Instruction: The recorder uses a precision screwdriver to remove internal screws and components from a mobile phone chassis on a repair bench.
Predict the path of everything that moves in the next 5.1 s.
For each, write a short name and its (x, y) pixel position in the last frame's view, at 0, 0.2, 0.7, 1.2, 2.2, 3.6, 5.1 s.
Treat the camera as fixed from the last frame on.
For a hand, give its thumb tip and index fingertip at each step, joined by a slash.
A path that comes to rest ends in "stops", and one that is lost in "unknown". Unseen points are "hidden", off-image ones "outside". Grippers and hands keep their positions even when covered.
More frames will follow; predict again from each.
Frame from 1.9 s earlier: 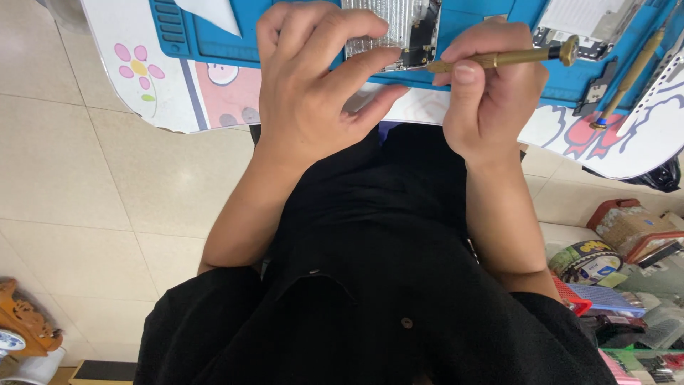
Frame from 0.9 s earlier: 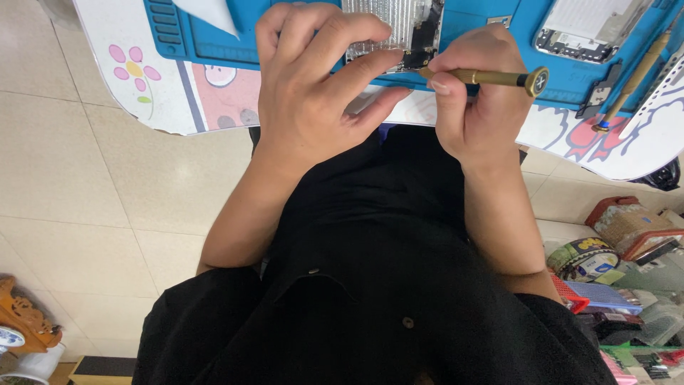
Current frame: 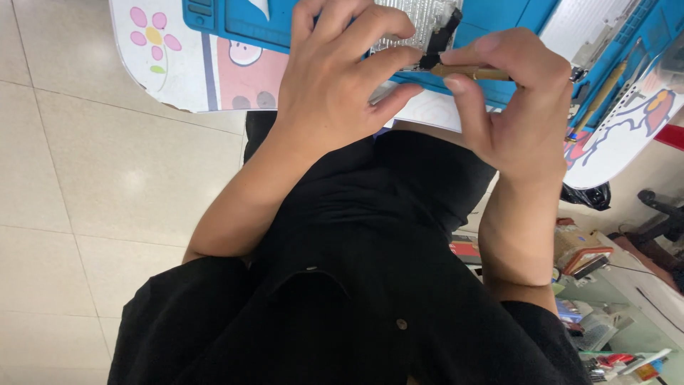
gold precision screwdriver with black band: (481, 74) (458, 74) (477, 82) (466, 90) (455, 100) (548, 133) (538, 119)
silver phone chassis with ribbed interior: (421, 15) (418, 15) (420, 16) (422, 13) (420, 14) outside outside
left hand: (401, 97)/(404, 64) (405, 94)/(403, 64) (406, 91)/(404, 64) (405, 92)/(410, 59) (406, 94)/(411, 57) (434, 80)/(430, 40) (425, 37)/outside
right hand: (444, 80)/(472, 56) (456, 77)/(492, 77) (460, 90)/(487, 81) (446, 89)/(479, 91) (436, 90)/(459, 88) (567, 138)/(562, 138) (544, 117)/(534, 113)

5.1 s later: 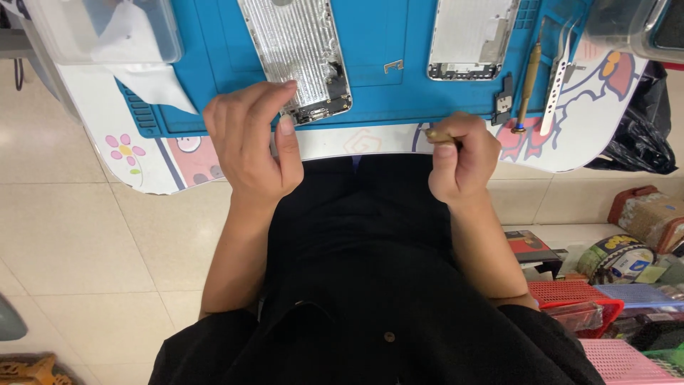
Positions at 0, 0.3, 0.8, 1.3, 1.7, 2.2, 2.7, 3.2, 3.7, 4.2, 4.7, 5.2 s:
gold precision screwdriver with black band: (445, 137) (459, 157) (516, 127) (532, 128) (478, 122) (434, 100) (431, 98) (441, 87) (440, 86) (438, 89) (440, 89) (442, 94)
silver phone chassis with ribbed interior: (293, 43) (299, 36) (302, 39) (302, 44) (299, 46) (310, 68) stops
small black speaker module: (503, 101) (503, 101) (510, 110) (500, 119) (448, 114) (410, 101) (410, 96) (412, 94) (412, 97) (411, 98) stops
left hand: (289, 115)/(288, 87) (301, 115)/(293, 88) (308, 113)/(297, 87) (308, 113)/(298, 91) (306, 114)/(298, 94) (344, 136)/(339, 123) (382, 130)/(391, 110) (383, 125)/(393, 109) (381, 125)/(390, 111) (381, 126)/(390, 111) (382, 126)/(391, 107) (399, 139)/(395, 103)
right hand: (444, 136)/(445, 131) (436, 147)/(463, 147) (491, 122)/(519, 112) (506, 120)/(518, 115) (449, 119)/(465, 114) (405, 111)/(427, 108) (400, 120)/(429, 95) (427, 90)/(436, 98) (421, 90)/(432, 95) (422, 95)/(429, 94) (425, 84)/(429, 95) (425, 98)/(430, 106)

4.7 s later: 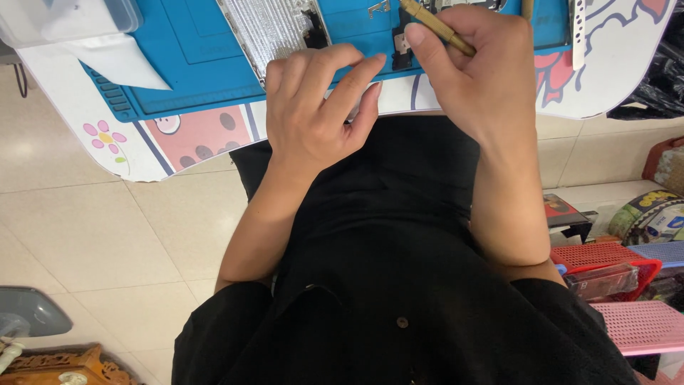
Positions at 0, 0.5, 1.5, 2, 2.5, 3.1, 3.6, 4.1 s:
gold precision screwdriver with black band: (437, 27) (440, 34) (432, 62) (431, 53) (430, 53) (428, 50) (425, 54) (418, 68)
small black speaker module: (402, 45) (403, 51) (398, 82) (398, 75) (395, 73) (394, 69) (394, 82) (389, 98)
left hand: (371, 82)/(378, 57) (392, 95)/(380, 49) (401, 108)/(392, 60) (400, 105)/(399, 78) (401, 93)/(401, 82) (400, 93)/(400, 77) (401, 104)/(388, 54) (396, 115)/(388, 73)
right hand: (417, 22)/(424, 37) (421, 42)/(428, 51) (415, 64)/(418, 65) (416, 57)/(423, 68) (414, 54)/(424, 70) (414, 52)/(423, 67) (413, 57)/(422, 69) (404, 74)/(411, 82)

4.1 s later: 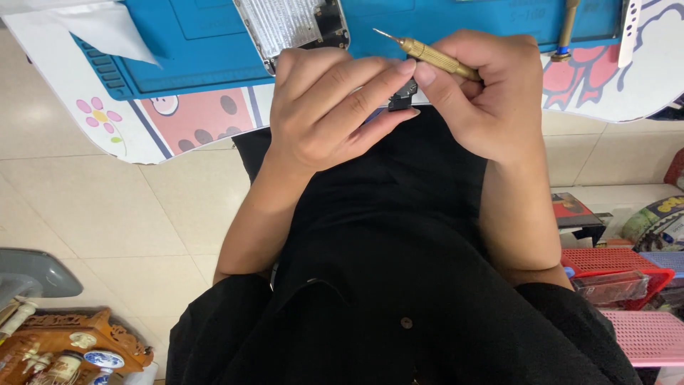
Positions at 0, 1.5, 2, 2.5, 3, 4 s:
gold precision screwdriver with black band: (438, 60) (455, 58) (472, 55) (452, 63) (458, 66) (462, 68)
small black speaker module: (403, 93) (323, 26) (387, 97) (413, 109) (418, 103) (420, 104)
left hand: (409, 112)/(405, 66) (353, 54)/(312, 10) (399, 134)/(383, 79) (417, 140)/(407, 92) (426, 131)/(415, 74) (421, 133)/(413, 77)
right hand: (422, 66)/(430, 75) (429, 65)/(437, 74) (432, 73)/(465, 81) (428, 70)/(438, 77) (434, 72)/(444, 77) (437, 72)/(447, 82)

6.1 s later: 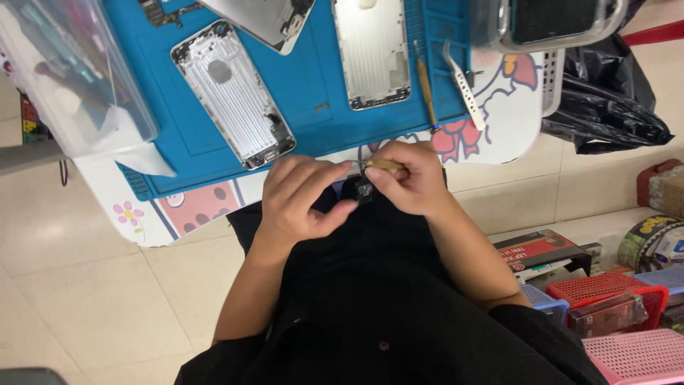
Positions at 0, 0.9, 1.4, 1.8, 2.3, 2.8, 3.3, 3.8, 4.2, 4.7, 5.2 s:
gold precision screwdriver with black band: (385, 165) (395, 162) (390, 160) (392, 158) (391, 112) (391, 115) (395, 138) (394, 133) (391, 135) (388, 136) (398, 132)
small black speaker module: (362, 188) (369, 186) (365, 184) (364, 182) (363, 126) (351, 116) stops
left hand: (356, 196)/(344, 165) (380, 198)/(364, 156) (369, 193)/(354, 153) (363, 195)/(350, 152) (362, 189)/(340, 166) (361, 176)/(348, 156) (360, 179)/(350, 157) (360, 178)/(350, 156) (360, 177)/(349, 159) (359, 176)/(350, 158) (290, 169)/(271, 148)
right hand: (370, 170)/(375, 170) (381, 168)/(382, 167) (375, 169)/(378, 167) (377, 166)/(378, 163) (374, 113)/(380, 110) (372, 116)/(383, 110) (374, 128)/(398, 140) (380, 122)/(399, 138) (377, 124)/(397, 139) (374, 127)/(394, 141) (381, 124)/(398, 140)

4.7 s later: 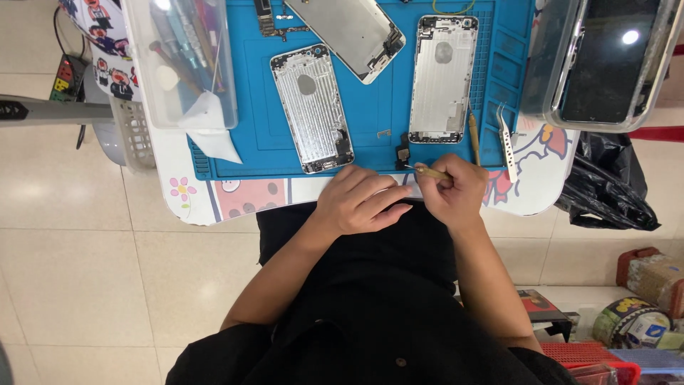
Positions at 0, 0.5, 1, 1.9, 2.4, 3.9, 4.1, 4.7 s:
gold precision screwdriver with black band: (433, 173) (442, 172) (437, 172) (440, 171) (483, 170) hidden hidden hidden
clear plastic tool box: (184, 48) (184, 48) (191, 96) (193, 99) (186, 83) (172, 75) stops
phone screen assembly with metal back: (348, 28) (348, 28) (348, 28) (348, 28) (348, 28) hidden (443, 44) (430, 45)
left hand: (407, 203)/(407, 186) (355, 186)/(350, 165) (249, 118)/(124, 88) (239, 112)/(149, 81) (239, 121)/(157, 80) (237, 134)/(223, 109) (237, 134)/(225, 112) (248, 129)/(234, 113)
right hand: (422, 164)/(437, 179) (427, 162)/(439, 178) (427, 165)/(439, 181) (429, 161)/(441, 177) (464, 158)/(455, 172) unknown

